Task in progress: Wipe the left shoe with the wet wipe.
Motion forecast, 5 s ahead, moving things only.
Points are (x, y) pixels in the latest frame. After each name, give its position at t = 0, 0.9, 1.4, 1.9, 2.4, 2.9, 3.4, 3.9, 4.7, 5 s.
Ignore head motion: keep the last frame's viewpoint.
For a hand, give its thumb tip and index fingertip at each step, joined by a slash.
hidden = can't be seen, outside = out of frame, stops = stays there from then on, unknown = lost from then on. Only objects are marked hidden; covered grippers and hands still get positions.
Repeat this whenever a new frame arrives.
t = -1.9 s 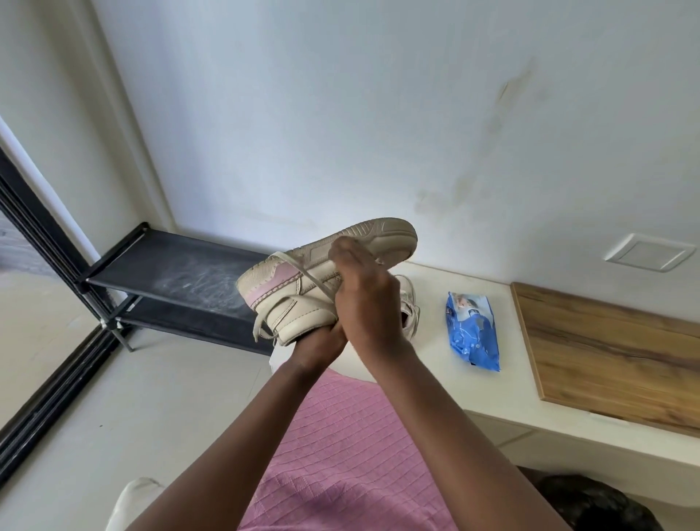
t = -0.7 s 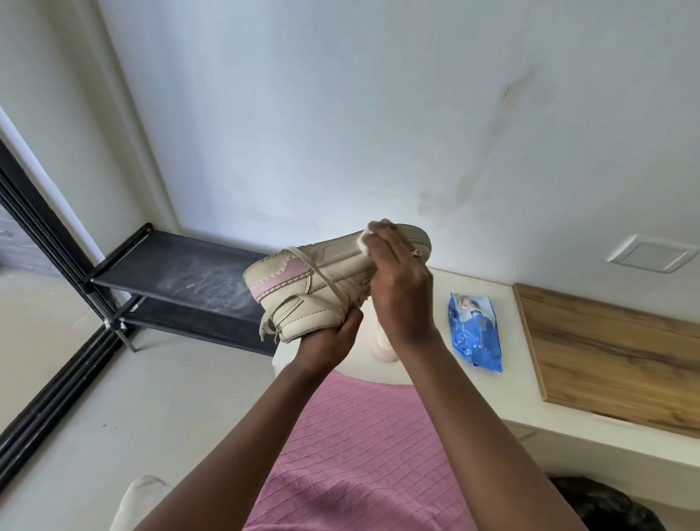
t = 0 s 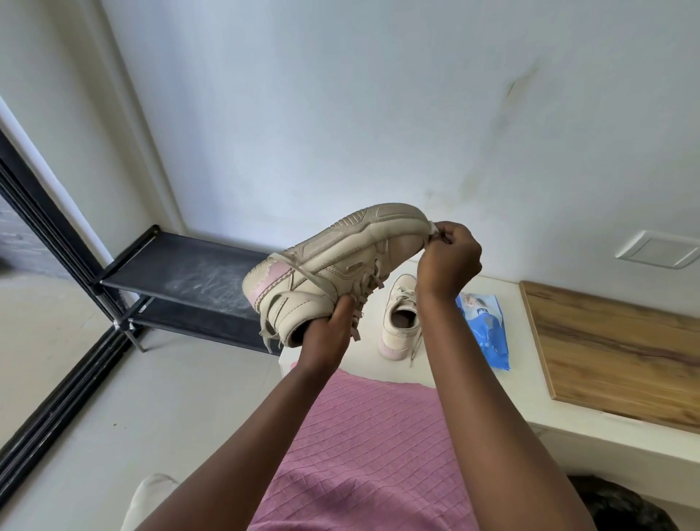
beige and pink sneaker: (334, 265) (334, 273) (338, 268) (337, 275) (338, 275) (336, 274) (338, 265) (341, 275) (346, 289) (356, 304)
white wet wipe: (433, 229) (333, 270) (351, 273) (355, 254) (400, 231) (376, 225) (393, 274) (380, 250) (357, 275) (360, 273)
left hand: (352, 298)/(357, 314) (359, 304)/(360, 326) (360, 296)/(363, 310) (359, 304)/(362, 329) (359, 306)/(358, 328) (356, 302)/(359, 322) (337, 292)/(337, 298) (349, 295)/(358, 305) (368, 320)/(366, 330) (370, 284)/(382, 308)
right hand: (440, 244)/(430, 227) (362, 287)/(338, 274) (379, 291)/(357, 278) (377, 271)/(351, 255) (415, 254)/(397, 228) (393, 246)/(374, 227) (401, 283)/(389, 267) (386, 280)/(369, 267) (379, 280)/(356, 270) (389, 286)/(370, 272)

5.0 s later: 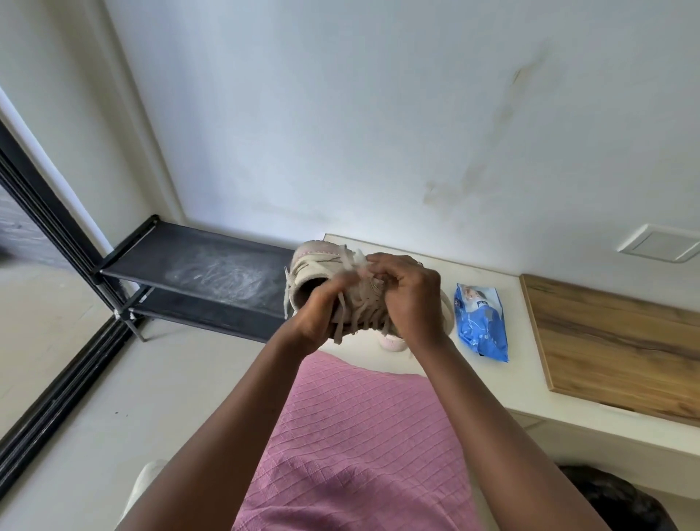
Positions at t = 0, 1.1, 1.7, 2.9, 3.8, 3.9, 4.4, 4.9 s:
beige and pink sneaker: (357, 293) (375, 332) (370, 335) (367, 333) (368, 310) (371, 307) (356, 274) (360, 284)
white wet wipe: (361, 263) (358, 247) (355, 263) (360, 273) (370, 276) (375, 276) (360, 261) (386, 242)
left hand: (371, 273)/(383, 299) (339, 241)/(392, 259) (332, 236)/(398, 267) (349, 272)/(354, 290) (352, 260)/(363, 283) (358, 261)/(361, 291) (335, 251)/(327, 272) (351, 262)/(340, 276)
right hand: (390, 276)/(372, 262) (375, 250)/(364, 253) (369, 263)/(348, 256) (384, 282)/(361, 277) (390, 270)/(366, 266) (393, 264)/(370, 262) (394, 265)/(374, 252) (398, 266)/(386, 242)

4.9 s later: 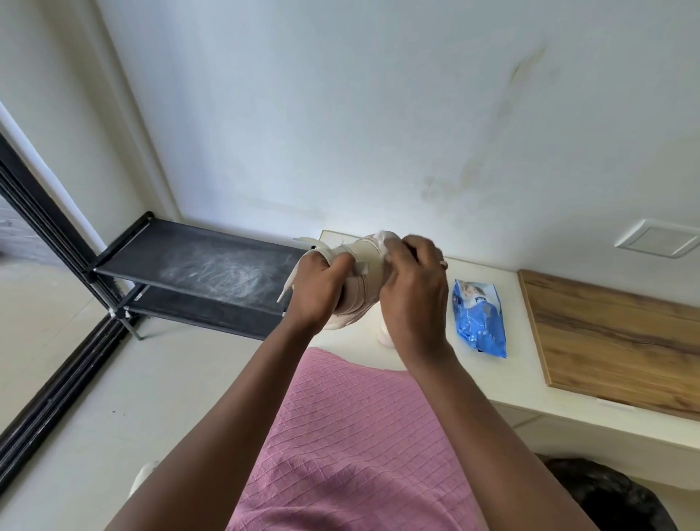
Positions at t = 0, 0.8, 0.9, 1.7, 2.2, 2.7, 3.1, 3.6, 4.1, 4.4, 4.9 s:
beige and pink sneaker: (360, 282) (359, 289) (358, 292) (359, 302) (355, 324) (353, 308) (370, 308) (369, 298) (362, 292) (374, 316) (369, 305)
white wet wipe: (385, 240) (378, 251) (364, 251) (361, 251) (384, 261) (370, 268) (374, 262) (352, 287) (374, 280) (414, 247) (390, 269)
left hand: (350, 261)/(339, 274) (325, 216)/(386, 244) (333, 221)/(389, 252) (321, 243)/(367, 252) (380, 290)/(381, 298) (355, 249)/(350, 273) (354, 254)/(371, 271) (325, 224)/(397, 269) (350, 239)/(358, 260) (372, 260)/(382, 281) (365, 267)/(371, 272)
right hand: (398, 264)/(386, 240) (387, 270)/(376, 253) (383, 272)/(368, 254) (375, 261)/(366, 253) (393, 259)/(374, 261) (393, 281)/(365, 267) (413, 282)/(379, 269) (369, 299)/(365, 299) (386, 288)/(385, 282) (427, 265)/(402, 232) (408, 287)/(389, 272)

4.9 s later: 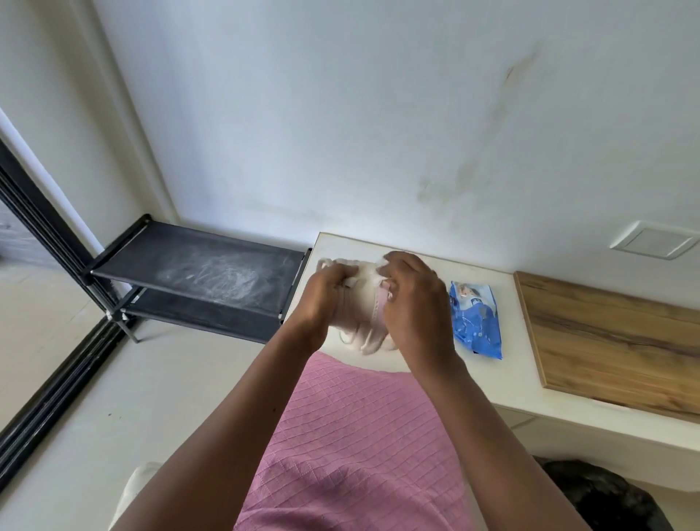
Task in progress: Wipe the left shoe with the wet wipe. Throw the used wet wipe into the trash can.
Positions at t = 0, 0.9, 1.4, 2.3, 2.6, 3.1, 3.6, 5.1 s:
beige and pink sneaker: (361, 307) (351, 304) (351, 304) (344, 298) (353, 300) (345, 300) (346, 294) (335, 287)
white wet wipe: (382, 270) (370, 272) (365, 262) (358, 287) (378, 280) (368, 285) hidden (423, 350)
left hand: (357, 269)/(363, 273) (373, 271)/(352, 279) (356, 285)/(336, 293) (349, 272)/(335, 278) (356, 287)/(336, 298) (355, 293)/(350, 300) (362, 313)/(347, 315) (422, 351)/(432, 335)
right hand: (400, 288)/(380, 273) (378, 280)/(371, 253) (376, 264)/(364, 253) (372, 298)/(358, 292) (388, 282)/(375, 272) (378, 286)/(364, 278) (378, 278)/(369, 270) (422, 355)/(425, 343)

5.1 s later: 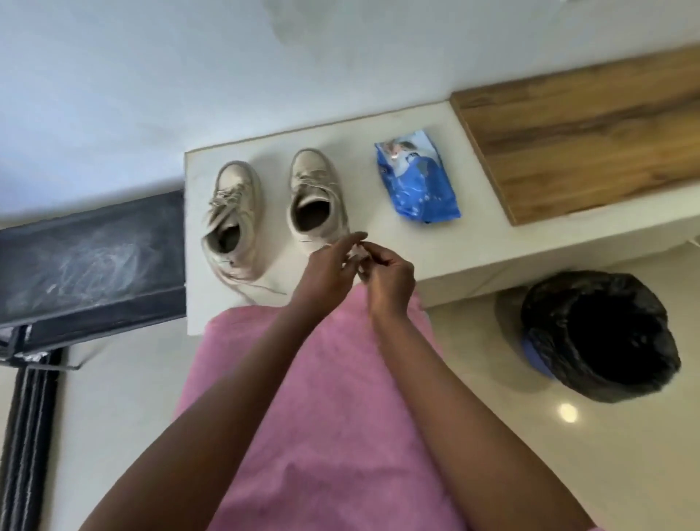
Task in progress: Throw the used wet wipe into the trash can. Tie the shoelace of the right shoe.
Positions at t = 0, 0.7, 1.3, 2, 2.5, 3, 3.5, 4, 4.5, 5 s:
white wet wipe: (358, 255) (642, 336) hidden hidden hidden hidden hidden hidden hidden hidden
left hand: (356, 258)/(362, 231) (624, 332)/(621, 318) (560, 323)/(560, 317) (361, 213)/(370, 198) (289, 174)/(293, 168) (291, 177)/(300, 172) (291, 183)/(297, 181) (288, 183)/(294, 178) (290, 177)/(296, 174) (288, 191)/(295, 185)
right hand: (360, 261)/(358, 244) (645, 339)/(640, 332) (557, 332)/(551, 324) (380, 218)/(372, 210) (327, 167)/(323, 164) (328, 168)/(319, 169) (336, 178)/(320, 176) (335, 179)/(319, 173) (327, 179)/(318, 173) (337, 182)/(318, 178)

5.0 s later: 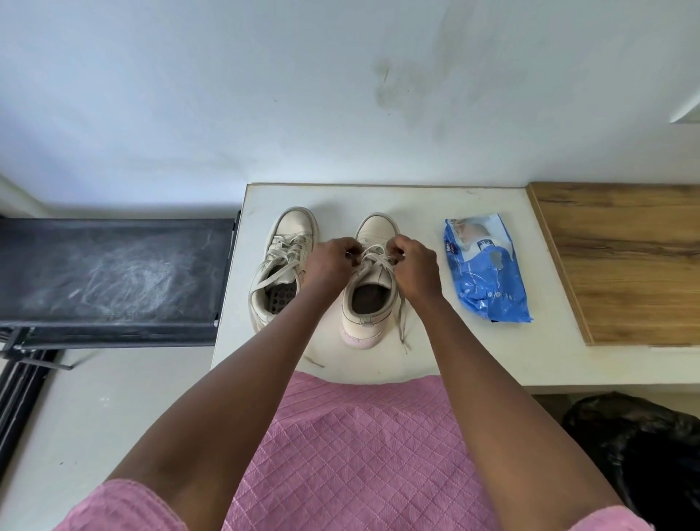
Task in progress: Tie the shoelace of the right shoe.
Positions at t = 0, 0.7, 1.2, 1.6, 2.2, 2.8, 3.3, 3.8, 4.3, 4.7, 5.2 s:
left hand: (353, 256)/(361, 249) (355, 256)/(362, 249) (354, 259)/(360, 253) (352, 253)/(352, 255) (353, 252)/(358, 240) (353, 249)/(352, 254) (358, 262)/(361, 261) (360, 247)/(367, 243) (363, 239)/(369, 240) (356, 251)/(364, 249) (358, 246)/(365, 238)
right hand: (407, 258)/(387, 249) (400, 260)/(390, 253) (393, 264)/(386, 254) (394, 253)/(397, 254) (411, 253)/(398, 251) (401, 252)/(396, 251) (396, 263)/(387, 253) (396, 250)/(390, 240) (400, 247)/(380, 249) (390, 246)/(382, 244) (395, 243)/(388, 240)

